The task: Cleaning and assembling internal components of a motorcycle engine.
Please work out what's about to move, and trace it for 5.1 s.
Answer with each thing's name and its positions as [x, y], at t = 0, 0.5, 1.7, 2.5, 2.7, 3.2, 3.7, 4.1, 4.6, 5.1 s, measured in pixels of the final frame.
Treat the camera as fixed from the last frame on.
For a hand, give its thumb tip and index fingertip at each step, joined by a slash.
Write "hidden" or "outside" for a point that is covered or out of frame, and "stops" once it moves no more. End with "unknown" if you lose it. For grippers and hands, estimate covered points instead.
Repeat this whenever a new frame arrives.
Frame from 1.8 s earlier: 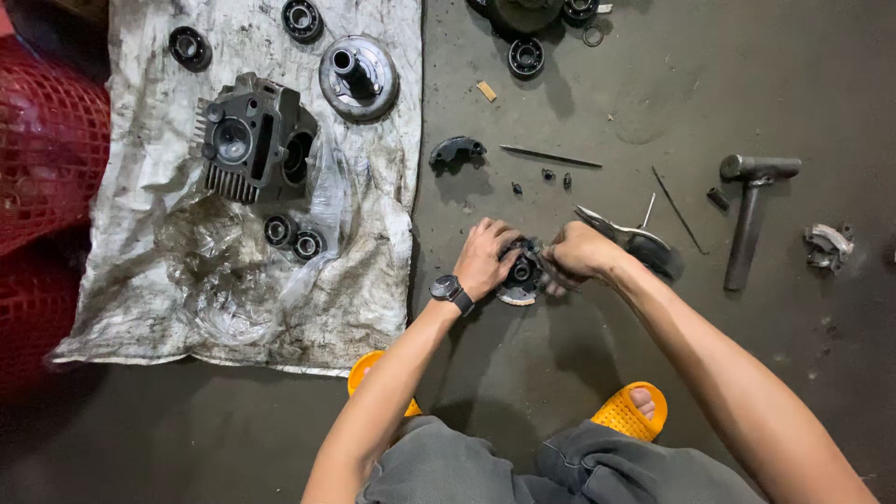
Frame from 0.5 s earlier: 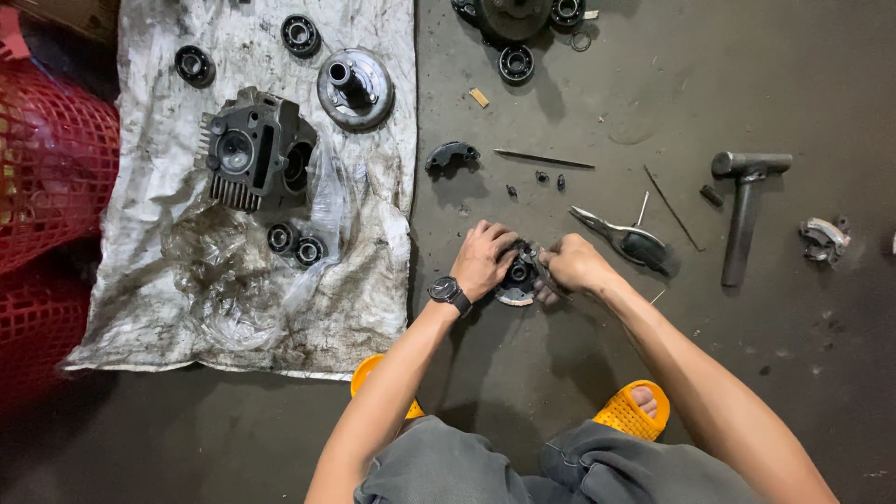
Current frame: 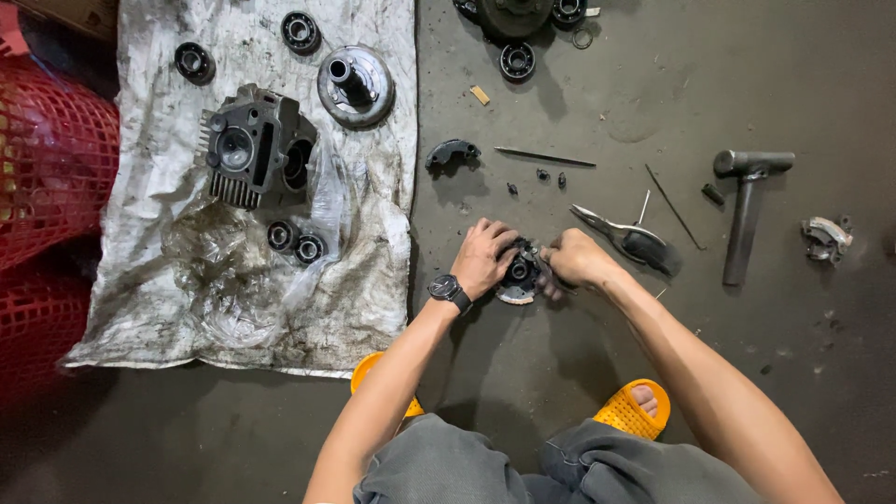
round centrifugal clutch assembly: [518, 273] [516, 272] [516, 288] [516, 288] [516, 288] [516, 288] [516, 288] [516, 288] [504, 302] [516, 302]
small dark pliers: [550, 266] [550, 260] [604, 258] [532, 313] [533, 315] [534, 314] [535, 326] [565, 292] [581, 293] [546, 313]
small dark clutch spring: [512, 189] [512, 189] [512, 204] [508, 284] [509, 290] [514, 299] [517, 311] [489, 302] [500, 316] [508, 313]
left hand: [514, 252]/[515, 238] [512, 252]/[515, 236] [501, 215]/[511, 199] [498, 291]/[504, 280] [499, 296]/[505, 286] [507, 306]/[515, 297] [512, 319]/[520, 307] [487, 306]/[483, 301] [501, 322]/[498, 314] [510, 320]/[507, 311]
right hand: [541, 250]/[543, 272] [539, 250]/[557, 261] [587, 266]/[578, 268] [530, 325]/[531, 338] [531, 328]/[533, 343] [533, 326]/[540, 328] [527, 344]/[538, 344] [559, 301]/[555, 312] [574, 301]/[558, 303] [542, 324]/[535, 332]

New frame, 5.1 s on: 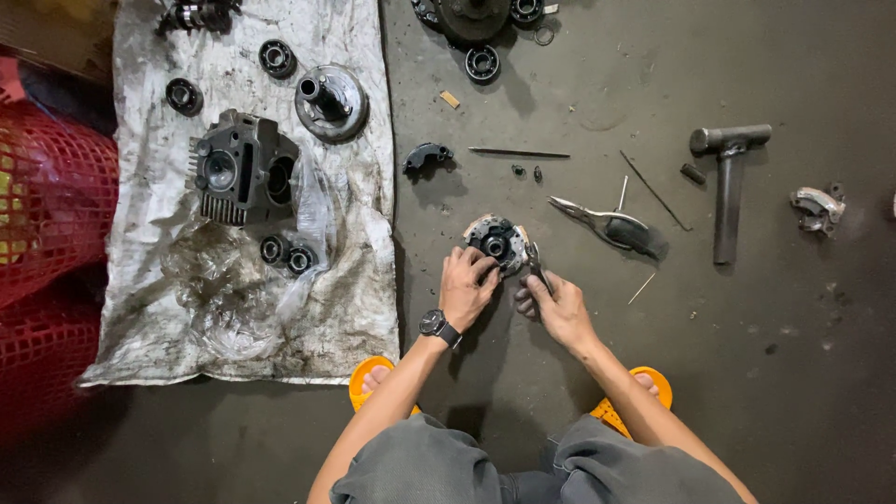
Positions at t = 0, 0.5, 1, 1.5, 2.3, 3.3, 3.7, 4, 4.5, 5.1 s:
round centrifugal clutch assembly: [494, 246] [500, 239] [495, 253] [485, 232] [485, 232] [485, 232] [485, 232] [485, 232] [469, 226] [468, 227]
small dark pliers: [536, 269] [535, 271] [553, 230] [518, 263] [532, 280] [519, 290] [517, 294] [553, 233] [548, 248] [530, 253]
small dark clutch spring: [518, 171] [518, 171] [518, 171] [518, 171] [473, 238] [477, 278] [479, 274] [446, 258] [464, 248] [467, 249]
left hand: [497, 272]/[495, 264] [502, 268]/[503, 258] [484, 271]/[476, 253] [478, 221]/[467, 190] [489, 245]/[495, 232] [499, 284]/[503, 270] [494, 276]/[498, 265] [462, 256]/[461, 252] [486, 247]/[482, 243] [494, 245]/[492, 241]
right hand: [531, 279]/[525, 288] [533, 279]/[533, 289] [548, 245]/[564, 259] [516, 275]/[519, 283] [527, 290]/[528, 290] [509, 305]/[517, 300] [512, 304]/[520, 316] [543, 244]/[530, 251] [539, 258]/[529, 265] [525, 264]/[524, 278]

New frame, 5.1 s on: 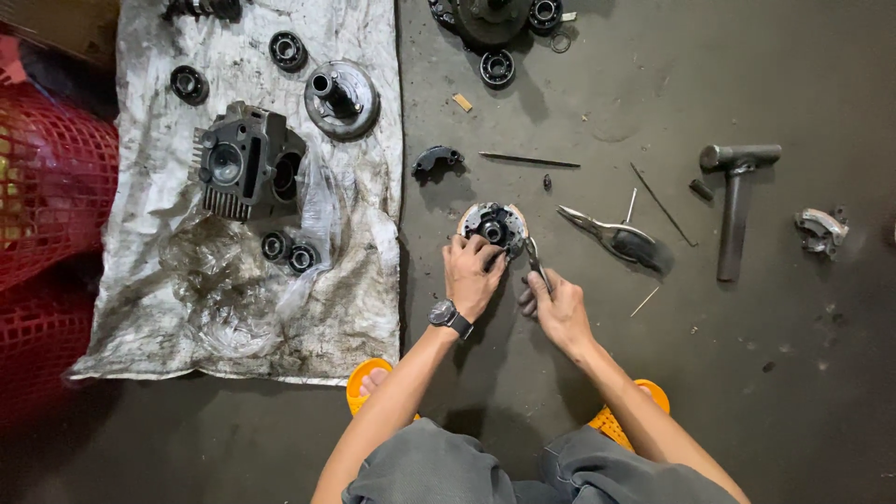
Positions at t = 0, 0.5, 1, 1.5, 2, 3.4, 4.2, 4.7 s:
round centrifugal clutch assembly: [493, 234] [491, 232] [507, 185] [507, 185] [507, 185] [507, 185] [507, 185] [497, 218]
small dark pliers: [536, 265] [538, 214] [564, 162] [561, 227] [543, 256] [530, 288] [562, 237] [534, 259]
small dark clutch spring: [547, 182] [547, 182] [546, 207] [545, 228] [502, 234] [502, 262] [487, 240] [495, 243]
left hand: [503, 255]/[501, 251] [487, 275]/[461, 248] [480, 232]/[467, 202] [536, 238]/[543, 229] [498, 244]/[500, 230] [498, 263]/[498, 256] [486, 244]/[483, 236] [493, 249]/[489, 240]
right hand: [531, 275]/[529, 289] [535, 226]/[538, 224] [555, 179]/[574, 181] [554, 244]/[552, 251] [546, 269]/[539, 277] [530, 297]/[532, 311] [552, 247]/[552, 251] [527, 266]/[523, 277]

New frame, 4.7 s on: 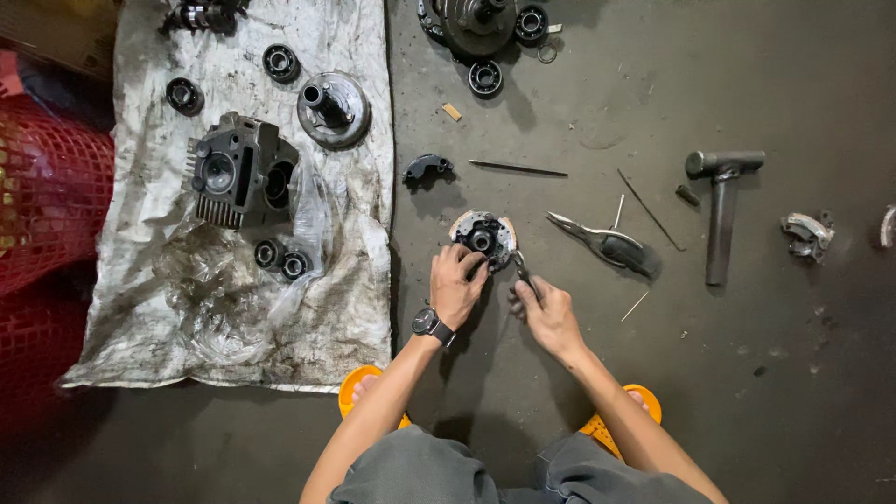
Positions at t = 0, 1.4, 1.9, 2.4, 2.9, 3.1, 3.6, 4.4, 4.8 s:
round centrifugal clutch assembly: [483, 241] [463, 239] [477, 237] [519, 266] [527, 268] [530, 263] [538, 266] [533, 263] [522, 259]
small dark pliers: [525, 276] [657, 183] [665, 193] [696, 224] stops
thin metal hook rod: [650, 210] [650, 210] [600, 236] [559, 258] [525, 276] [521, 282] [520, 274] hidden hidden
left hand: [486, 267]/[482, 258] [442, 278]/[438, 266] [479, 275]/[459, 205] [516, 303]/[491, 234] [510, 272]/[498, 231] [512, 268]/[510, 230] [516, 265]/[512, 238] [512, 250]/[505, 246] [514, 298]/[523, 230]
right hand: [520, 283]/[517, 293] [658, 191]/[677, 175] [672, 200]/[683, 202] [571, 266]/[572, 259] [551, 269]/[550, 265] [547, 290]/[544, 287] [539, 294]/[537, 288] [506, 245]/[509, 237] [604, 255]/[608, 250]

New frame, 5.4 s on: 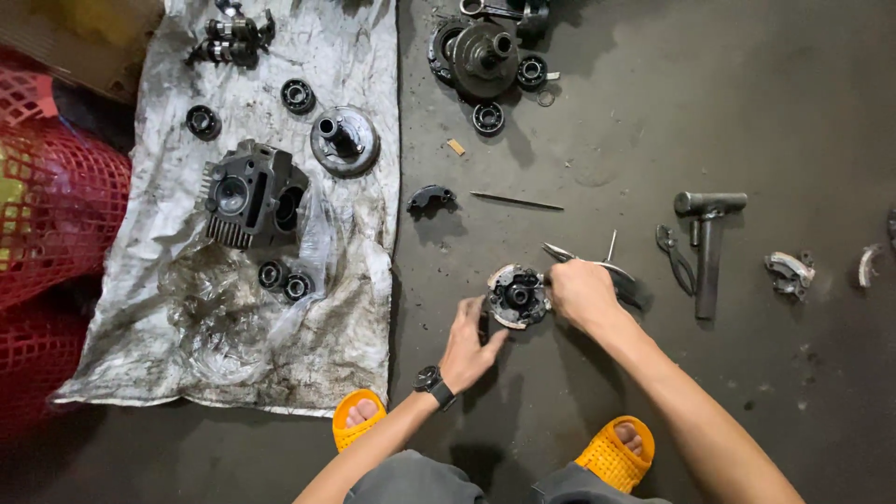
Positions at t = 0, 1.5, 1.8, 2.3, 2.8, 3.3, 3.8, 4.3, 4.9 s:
round centrifugal clutch assembly: [518, 297] [528, 319] [533, 309] [549, 302] [550, 312] [552, 317] [534, 318] [553, 318] [541, 297]
small dark pliers: [675, 258] [675, 258] [675, 258] [675, 258] [675, 258] [675, 258] [675, 258] [675, 258] [738, 287]
thin metal hook rod: hidden hidden hidden hidden [545, 314] [543, 325] hidden hidden [624, 315]
left hand: [505, 332]/[485, 295] [512, 309]/[504, 294] [536, 334]/[539, 275] [546, 336]/[515, 298] [530, 313]/[516, 282] [531, 315]/[523, 294] [517, 297]/[512, 294] [558, 341]/[542, 286] [529, 334]/[519, 271]
right hand: [549, 292]/[563, 289] [517, 296]/[517, 288] [606, 297]/[604, 288] [573, 300]/[575, 294] [565, 323]/[567, 315] [557, 336]/[552, 338] [534, 322]/[538, 319] [612, 336]/[619, 329] [702, 283]/[727, 273]

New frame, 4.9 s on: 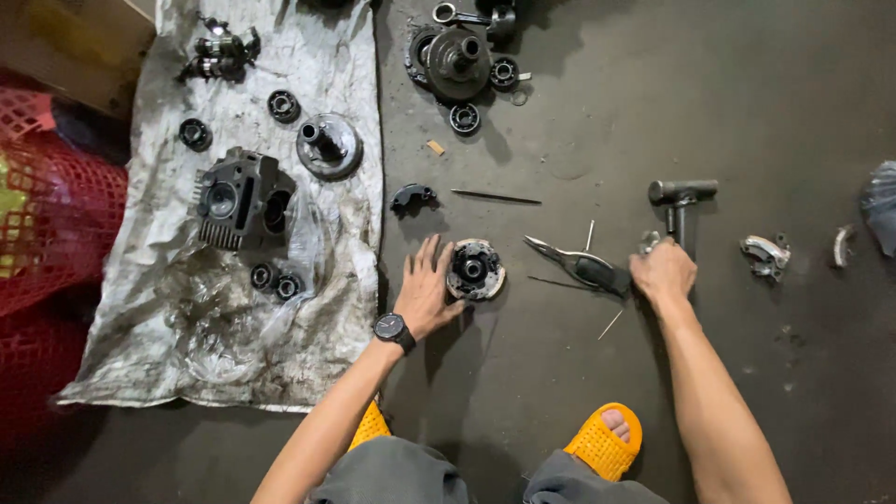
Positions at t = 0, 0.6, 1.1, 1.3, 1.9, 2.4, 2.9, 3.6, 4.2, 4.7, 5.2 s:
round centrifugal clutch assembly: [473, 269] [469, 276] [465, 276] [464, 271] [469, 275] [472, 268] [471, 281] [471, 276] [448, 326] [440, 320] [449, 300]
small dark pliers: [651, 252] [516, 309] [495, 294] [467, 298] [495, 294] [492, 285] [508, 286] [538, 324] [526, 334] [519, 341] [531, 354]
left hand: [463, 306]/[450, 243] [483, 314]/[456, 247] [481, 307]/[461, 245] [481, 304]/[460, 243] [466, 300]/[477, 238] [492, 299]/[460, 240] [480, 320]/[463, 249] [486, 312]/[455, 248] [462, 370]/[441, 282] [455, 363]/[437, 285] [461, 330]/[436, 270]
right hand: [640, 256]/[664, 246] [526, 314]/[531, 297] [520, 282]/[520, 273] [508, 287]/[506, 277] [525, 280]/[523, 270] [515, 275]/[512, 266] [518, 275]/[518, 269] [525, 323]/[554, 331] [525, 351]/[548, 344] [515, 351]/[538, 345] [528, 314]/[544, 307]

